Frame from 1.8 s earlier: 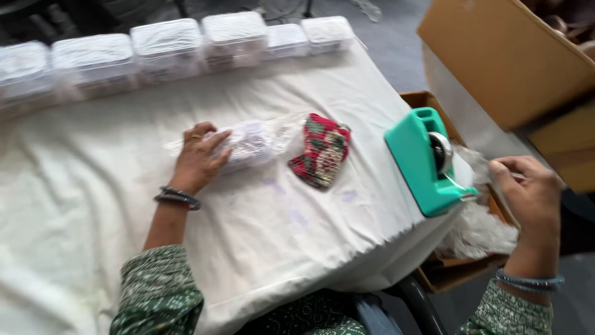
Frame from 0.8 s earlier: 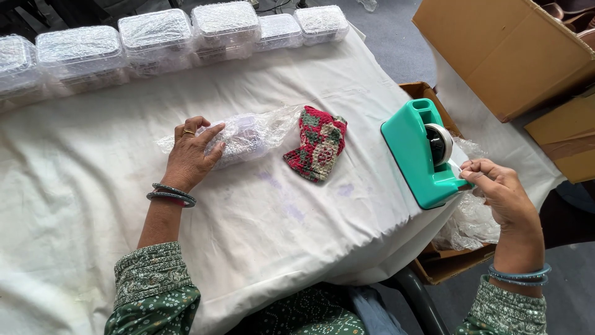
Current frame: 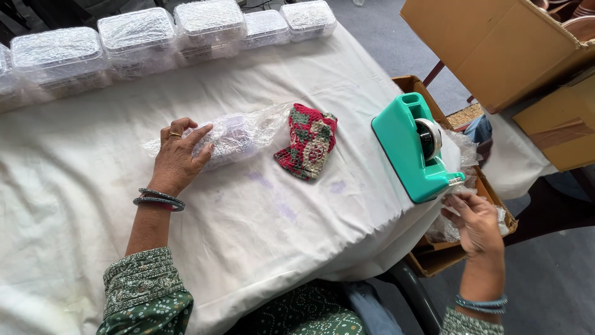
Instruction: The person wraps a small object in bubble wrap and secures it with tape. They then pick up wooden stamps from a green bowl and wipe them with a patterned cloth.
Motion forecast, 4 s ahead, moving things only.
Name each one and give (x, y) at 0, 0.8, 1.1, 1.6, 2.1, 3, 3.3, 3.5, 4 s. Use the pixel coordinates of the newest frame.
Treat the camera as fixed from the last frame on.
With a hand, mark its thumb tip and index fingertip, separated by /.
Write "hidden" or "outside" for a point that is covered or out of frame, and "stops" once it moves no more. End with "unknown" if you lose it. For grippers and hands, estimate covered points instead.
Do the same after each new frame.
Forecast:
strip of clear tape: (453, 191) (260, 157) (223, 141) (219, 139) (215, 141) (225, 136) (226, 136) (226, 135) hidden
left hand: (213, 149)/(210, 131) (216, 145)/(211, 125) (219, 144)/(214, 125) (222, 144)/(215, 125) (223, 144)/(215, 124) (224, 143)/(216, 124) (222, 143)/(215, 112) (222, 142)/(222, 119) (219, 142)/(225, 125)
right hand: (455, 198)/(454, 195) (263, 164)/(268, 156) (224, 141)/(230, 135) (222, 131)/(225, 134) (232, 133)/(213, 119) (237, 125)/(226, 128) (235, 126)/(226, 129) (235, 124)/(227, 129) (245, 119)/(237, 118)

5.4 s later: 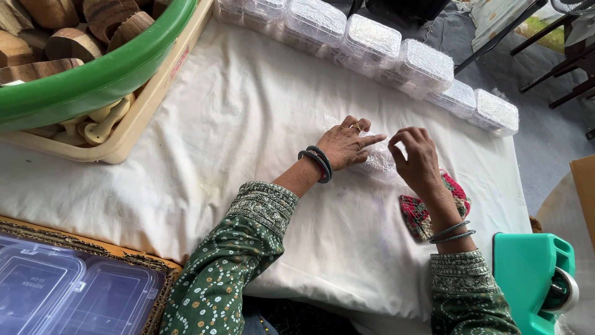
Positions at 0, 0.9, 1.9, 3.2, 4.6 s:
small plastic box in bubble wrap: (374, 158) (374, 156) (383, 155) (383, 155) (357, 150)
left hand: (367, 155)/(381, 135) (366, 151)/(378, 132) (371, 147)/(379, 125) (395, 159)/(390, 129) (384, 139)/(384, 140)
right hand: (391, 148)/(393, 144) (387, 170)/(380, 160) (422, 158)/(427, 146) (424, 165)/(432, 144) (439, 147)/(430, 153)

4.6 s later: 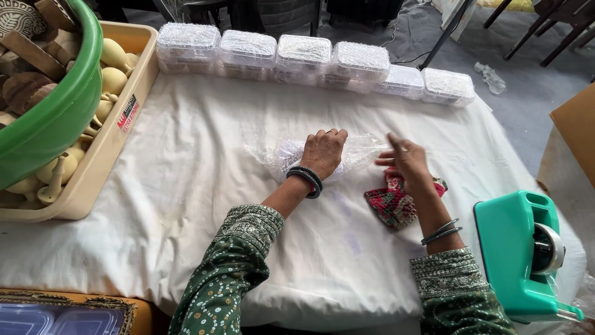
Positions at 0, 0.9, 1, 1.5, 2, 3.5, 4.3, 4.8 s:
left hand: (337, 142)/(337, 142) (336, 177)/(335, 155) (338, 176)/(336, 153) (340, 175)/(333, 153) (342, 178)/(334, 157) (312, 146)/(310, 123) (312, 150)/(322, 143) (311, 147)/(319, 138)
right hand: (390, 136)/(390, 143) (365, 155)/(374, 144) (365, 157)/(372, 143) (355, 161)/(359, 156) (371, 149)/(369, 142) (347, 152)/(345, 142) (327, 144)/(330, 136) (325, 176)/(327, 160)

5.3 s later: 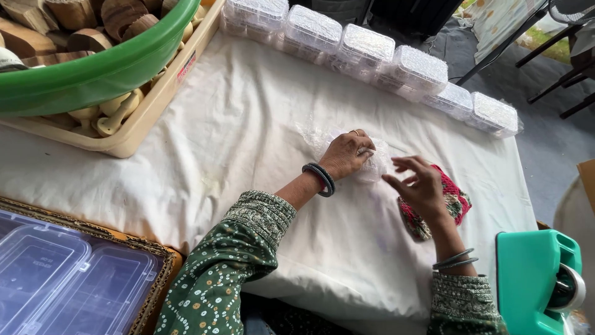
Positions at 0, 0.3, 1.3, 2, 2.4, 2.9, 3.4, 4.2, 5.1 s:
small plastic box in bubble wrap: (360, 158) (359, 158) (349, 148) (346, 146) (346, 151) (338, 149) (339, 148) (346, 151) (351, 152)
left hand: (372, 154)/(371, 152) (371, 152)/(371, 150) (358, 173)/(357, 155) (309, 111)/(299, 98) (320, 120)/(322, 121) (318, 131)/(301, 93) (312, 129)/(312, 125) (333, 132)/(337, 108) (342, 143)/(343, 129)
right hand: (384, 178)/(390, 160) (384, 175)/(385, 169) (374, 161)/(378, 137) (358, 147)/(350, 123) (356, 156)/(336, 126) (353, 150)/(335, 134) (353, 150)/(333, 136) (357, 150)/(341, 127) (367, 129)/(367, 119)

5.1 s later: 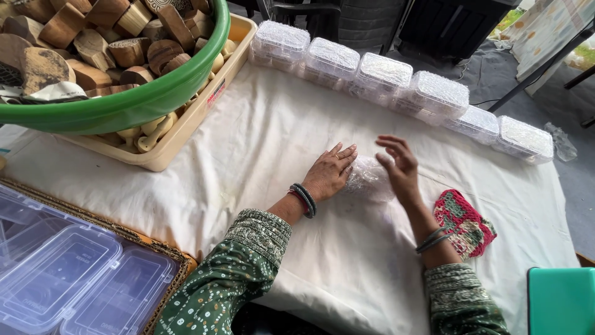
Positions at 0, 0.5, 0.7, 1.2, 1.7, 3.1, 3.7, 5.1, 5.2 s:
left hand: (353, 167)/(356, 153) (351, 171)/(353, 159) (363, 179)/(353, 176) (376, 210)/(367, 169) (374, 208)/(367, 171) (374, 213)/(364, 172) (369, 214)/(371, 179) (363, 214)/(366, 181) (362, 214)/(366, 180)
right hand: (376, 154)/(376, 145) (377, 182)/(376, 167) (375, 180)/(373, 167) (373, 177)/(372, 164) (356, 159)/(358, 151) (367, 179)/(354, 164) outside outside outside

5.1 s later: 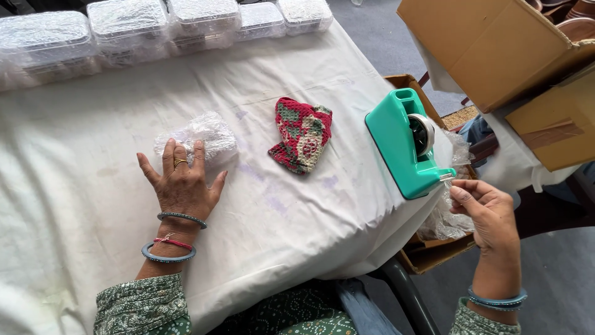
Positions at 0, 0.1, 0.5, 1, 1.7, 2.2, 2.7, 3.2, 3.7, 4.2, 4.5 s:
strip of clear tape: (448, 184) (448, 187) (449, 179) (248, 155) (182, 136) (186, 135) hidden hidden hidden hidden hidden
left hand: (223, 175)/(199, 144) (223, 176)/(198, 144) (216, 173)/(193, 141) (223, 162)/(205, 139) (213, 160)/(200, 136) (215, 160)/(198, 138) stops
right hand: (454, 190)/(452, 185) (452, 190)/(451, 186) (450, 189)/(454, 190) (251, 157)/(255, 150) (180, 132)/(187, 123) (184, 141)/(195, 105) (218, 122)/(212, 107) (204, 130)/(198, 119) (218, 103)/(213, 93) (215, 114)/(216, 109) (208, 111)/(211, 88)

